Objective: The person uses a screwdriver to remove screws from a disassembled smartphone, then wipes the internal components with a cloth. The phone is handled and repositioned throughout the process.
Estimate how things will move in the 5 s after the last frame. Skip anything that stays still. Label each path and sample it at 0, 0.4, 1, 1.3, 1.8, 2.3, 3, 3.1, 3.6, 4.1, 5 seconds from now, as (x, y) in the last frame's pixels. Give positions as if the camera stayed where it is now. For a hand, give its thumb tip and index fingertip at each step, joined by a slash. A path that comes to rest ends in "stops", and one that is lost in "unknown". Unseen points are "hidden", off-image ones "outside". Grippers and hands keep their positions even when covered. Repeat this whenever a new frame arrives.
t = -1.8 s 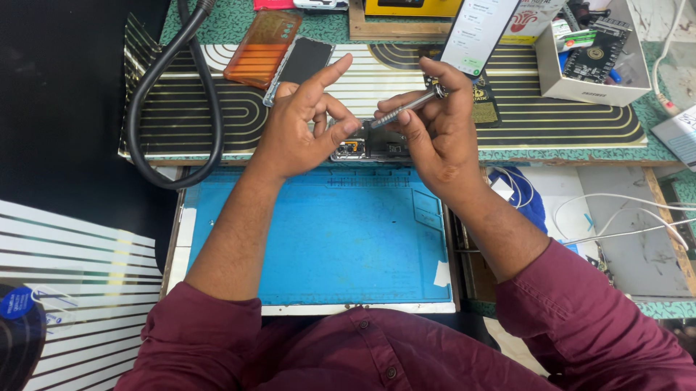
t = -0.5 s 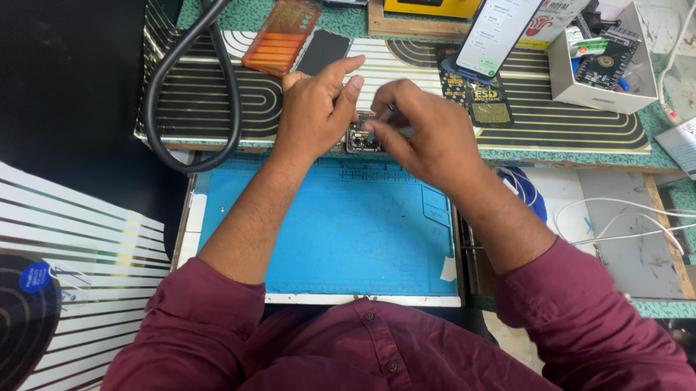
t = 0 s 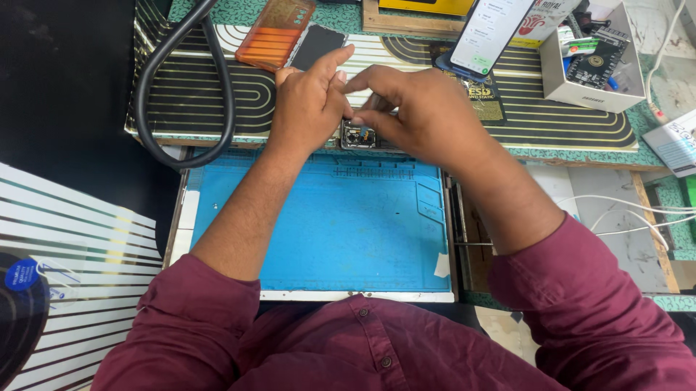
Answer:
smartphone with exposed internals: (370, 134) (370, 134) (370, 134) (370, 134) (394, 129) (452, 45) (425, 58) (406, 81) (397, 101) (400, 99) (379, 97)
silver precision screwdriver: (370, 106) (367, 106) (364, 111) (411, 88) (428, 125) (442, 109) (466, 83) (451, 93) (436, 105) (440, 105) (426, 122)
left hand: (343, 78)/(353, 49) (342, 77)/(351, 49) (344, 79)/(351, 49) (343, 77)/(348, 43) (302, 55)/(294, 12) (302, 58)/(292, 16) (326, 60)/(326, 32) (335, 64)/(334, 39) (343, 71)/(352, 51) (377, 145)/(365, 41) (357, 134)/(353, 41)
right hand: (357, 119)/(351, 87) (358, 117)/(361, 89) (358, 126)/(351, 93) (408, 93)/(408, 34) (403, 168)/(409, 107) (445, 92)/(472, 47) (416, 109)/(438, 62) (407, 132)/(429, 74) (397, 145)/(415, 79) (406, 138)/(420, 68) (374, 153)/(402, 82)

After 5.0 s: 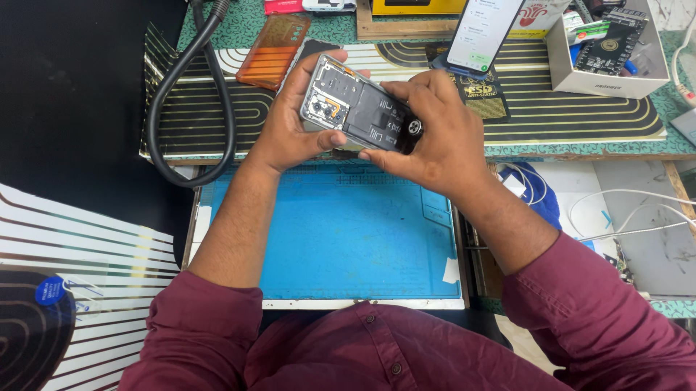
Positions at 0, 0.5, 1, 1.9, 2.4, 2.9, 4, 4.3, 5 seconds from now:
smartphone with exposed internals: (362, 106) (308, 75) (239, 61) (268, 88) (281, 92) (280, 90) (313, 106) stops
silver precision screwdriver: (414, 127) (502, 74) (481, 75) (400, 104) (377, 102) stops
small black SIM tray: (327, 102) (327, 102) (327, 102) (327, 102) (335, 129) (343, 154) (366, 126) (359, 135) (356, 142)
left hand: (345, 144)/(338, 53) (273, 99)/(273, 30) (176, 76)/(217, 35) (209, 55)/(282, 30) (222, 54)/(291, 48) (219, 55)/(288, 51) (250, 80)/(310, 77) (250, 79)/(314, 77) (247, 75)/(314, 69)
right hand: (366, 160)/(389, 89) (485, 47)/(472, 49) (478, 53)/(467, 62) (402, 117)/(397, 100) (320, 167)/(321, 105) (341, 168)/(353, 157) (364, 137)/(383, 127) (362, 141)/(375, 147) (353, 159)/(379, 112)

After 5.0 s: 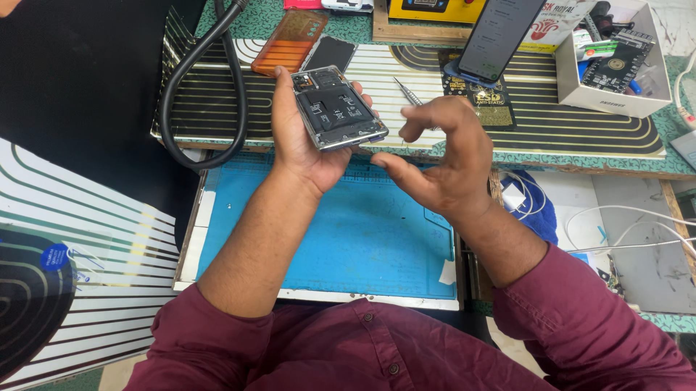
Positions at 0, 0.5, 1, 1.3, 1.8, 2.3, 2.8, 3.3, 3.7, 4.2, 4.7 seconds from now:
smartphone with exposed internals: (337, 108) (339, 108) (340, 108) (329, 104) (359, 109) (384, 115) (396, 113) (424, 94) stops
phone back cover: (331, 55) (331, 55) (331, 55) (331, 55) (331, 55) (331, 55) (331, 55) (326, 75) (326, 73) (329, 61) (329, 47)
left hand: (273, 69)/(338, 68) (285, 67)/(339, 62) (272, 64)/(344, 51) (254, 59)/(329, 26) (333, 87)/(343, 38) (372, 91)/(354, 36) (338, 79)/(350, 49) (313, 86)/(291, 61) (329, 109)/(288, 73) (319, 105)/(306, 58) (294, 67)/(290, 32)
right hand: (373, 158)/(404, 113) (381, 149)/(402, 85) (380, 160)/(398, 92) (391, 149)/(397, 86) (361, 173)/(375, 93) (418, 116)/(363, 110) (437, 109)/(357, 107) (459, 88)/(387, 80) (460, 87)/(390, 80) stops

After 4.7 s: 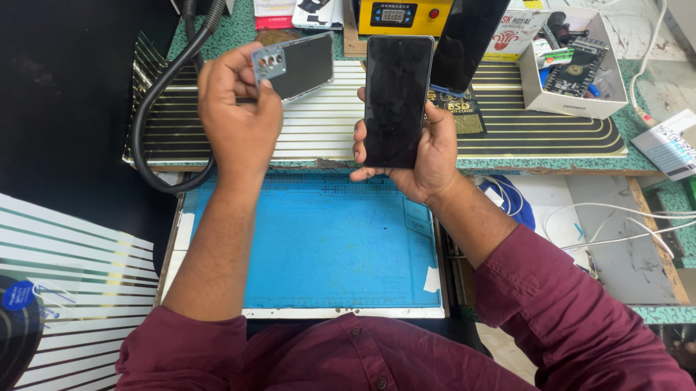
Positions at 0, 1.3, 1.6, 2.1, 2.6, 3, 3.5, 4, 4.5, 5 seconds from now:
phone back cover: (294, 67) (317, 132) (322, 138) (325, 147) (327, 146) (329, 144) (331, 145) (331, 145) (318, 122) (319, 100)
left hand: (266, 85)/(259, 52) (295, 85)/(299, 75) (305, 91)/(310, 79) (322, 104)/(323, 89) (311, 93)/(319, 80) (309, 91)/(321, 81) (311, 92)/(321, 82) (311, 92)/(320, 81) (276, 77)/(284, 65) (266, 77)/(272, 60)

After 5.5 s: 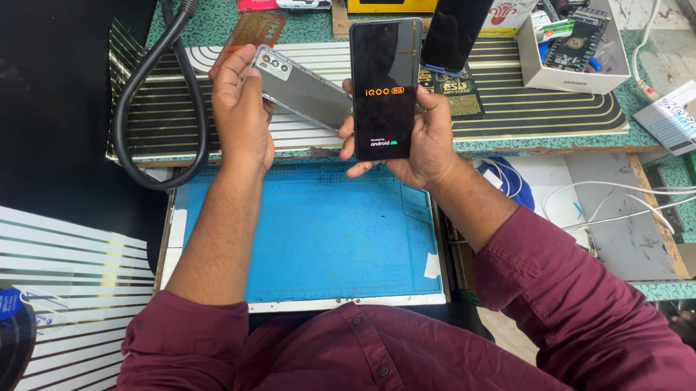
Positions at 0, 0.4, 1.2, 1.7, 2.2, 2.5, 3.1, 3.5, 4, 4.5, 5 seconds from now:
smartphone with exposed internals: (385, 90) (384, 90) (382, 91) (380, 92) (382, 90) (382, 90) (385, 86) (385, 85) (341, 105) (295, 115) (291, 127)
phone back cover: (306, 91) (303, 91) (303, 91) (300, 91) (302, 91) (307, 101) (233, 93) stops
white and green glue tube: (556, 29) (556, 29) (556, 29) (556, 29) (556, 29) (556, 29) (556, 29) (556, 29) (556, 29) (556, 29) (541, 34)
left hand: (253, 72)/(255, 49) (259, 82)/(253, 47) (250, 81)/(255, 47) (258, 84)/(249, 47) (267, 88)/(255, 50) (273, 91)/(267, 52) (302, 96)/(305, 69) (339, 116)/(326, 69) (340, 114)/(338, 74) (249, 103)/(329, 82) (239, 113)/(327, 98)
right hand: (420, 80)/(345, 84) (419, 81)/(344, 84) (418, 81)/(343, 85) (418, 81)/(344, 85) (419, 79)/(346, 83) (419, 80)/(346, 83) (422, 77)/(349, 77) (423, 81)/(356, 77) (350, 124)/(345, 90) (423, 60)/(427, 65) (550, 53)/(556, 12)

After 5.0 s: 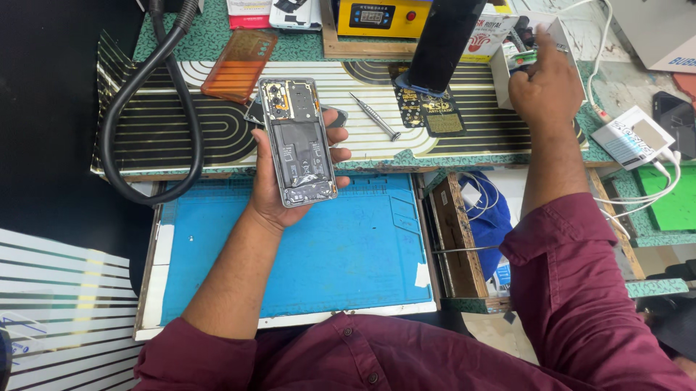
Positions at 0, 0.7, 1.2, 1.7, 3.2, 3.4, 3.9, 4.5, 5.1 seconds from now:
smartphone with exposed internals: (298, 142) (295, 142) (303, 146) (321, 156) (357, 189) (357, 189) (357, 190) (354, 190) (299, 129)
white and green glue tube: (522, 60) (622, 33) (416, 124) (394, 108) (390, 119) (390, 118) (387, 121) (396, 115) (421, 115)
left hand: (249, 129)/(332, 114) (245, 131)/(329, 112) (254, 135)/(334, 116) (279, 139)/(349, 125) (341, 177)/(364, 136) (341, 177)/(364, 136) (340, 175)/(361, 136) (340, 171)/(371, 146) (303, 118)/(303, 97)
right hand: (529, 76)/(533, 40) (610, 52)/(650, 25) (439, 114)/(405, 102) (397, 127)/(402, 86) (390, 125)/(390, 111) (389, 124)/(391, 111) (388, 125)/(390, 114) (397, 120)/(399, 107) (405, 118)/(405, 100)

